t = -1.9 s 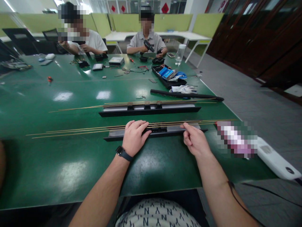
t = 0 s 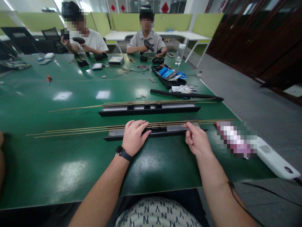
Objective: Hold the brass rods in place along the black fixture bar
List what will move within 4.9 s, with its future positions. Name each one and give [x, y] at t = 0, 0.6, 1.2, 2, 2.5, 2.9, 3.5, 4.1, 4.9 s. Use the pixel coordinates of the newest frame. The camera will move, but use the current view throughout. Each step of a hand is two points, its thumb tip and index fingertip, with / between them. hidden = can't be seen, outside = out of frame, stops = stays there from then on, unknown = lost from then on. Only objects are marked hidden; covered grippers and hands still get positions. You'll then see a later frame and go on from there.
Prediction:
long thin brass rod: [111, 130] [105, 130] [118, 129] [115, 129] [104, 131] [107, 131] [121, 129] stops
right hand: [187, 122]/[184, 126] [180, 123]/[177, 127] [194, 121]/[193, 125] [191, 121]/[189, 125] [180, 123]/[177, 127] [183, 122]/[181, 126] [197, 120]/[196, 125] stops

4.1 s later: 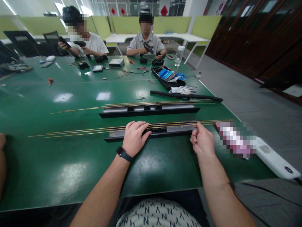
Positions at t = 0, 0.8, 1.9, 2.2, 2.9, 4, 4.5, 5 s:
long thin brass rod: [121, 131] [120, 130] [110, 131] [107, 132] [111, 131] [109, 132] [105, 132] [121, 131]
right hand: [196, 122]/[195, 126] [196, 122]/[193, 126] [185, 123]/[183, 127] [181, 124]/[178, 128] [185, 123]/[183, 127] [184, 123]/[181, 127] [180, 123]/[178, 127] [196, 121]/[194, 126]

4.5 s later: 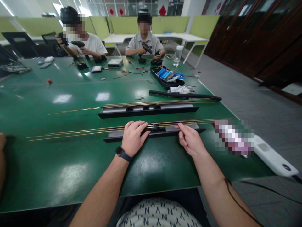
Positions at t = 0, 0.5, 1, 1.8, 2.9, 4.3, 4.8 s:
long thin brass rod: [104, 132] [120, 131] [119, 131] [108, 132] [120, 131] [112, 132] [122, 130]
right hand: [179, 123]/[177, 127] [195, 120]/[193, 125] [195, 119]/[193, 125] [183, 122]/[181, 126] [197, 119]/[195, 125] [187, 121]/[185, 125] [198, 120]/[196, 125]

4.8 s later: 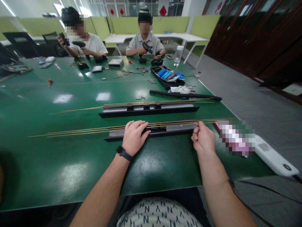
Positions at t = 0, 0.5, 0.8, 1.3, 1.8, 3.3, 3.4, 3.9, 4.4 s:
long thin brass rod: [123, 130] [115, 131] [107, 131] [107, 132] [120, 130] [111, 131] [112, 131] [121, 130] [121, 129]
right hand: [199, 120]/[197, 124] [188, 121]/[186, 125] [180, 123]/[178, 127] [182, 122]/[179, 126] [195, 119]/[194, 124] [185, 121]/[182, 125] [187, 121]/[185, 125] [196, 120]/[194, 124] [197, 119]/[194, 124]

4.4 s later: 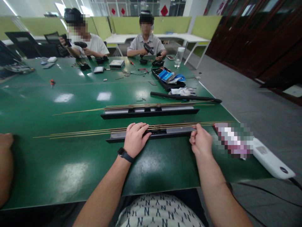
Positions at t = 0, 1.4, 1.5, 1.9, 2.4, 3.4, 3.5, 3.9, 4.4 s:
long thin brass rod: [123, 131] [113, 132] stops
right hand: [196, 122]/[194, 127] [185, 125]/[181, 129] stops

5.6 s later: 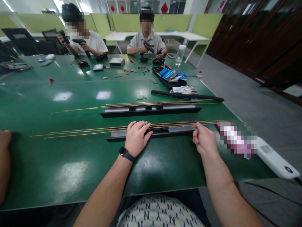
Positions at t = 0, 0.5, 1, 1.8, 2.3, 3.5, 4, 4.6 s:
long thin brass rod: [121, 131] [124, 131] [125, 131] [109, 132] [120, 131] [110, 132] [120, 131] [133, 129]
right hand: [196, 121]/[194, 126] [199, 122]/[196, 126] [200, 122]/[198, 126] [183, 124]/[181, 128] [195, 122]/[193, 126] [185, 124]/[182, 128] [194, 122]/[192, 126] [208, 121]/[207, 125]

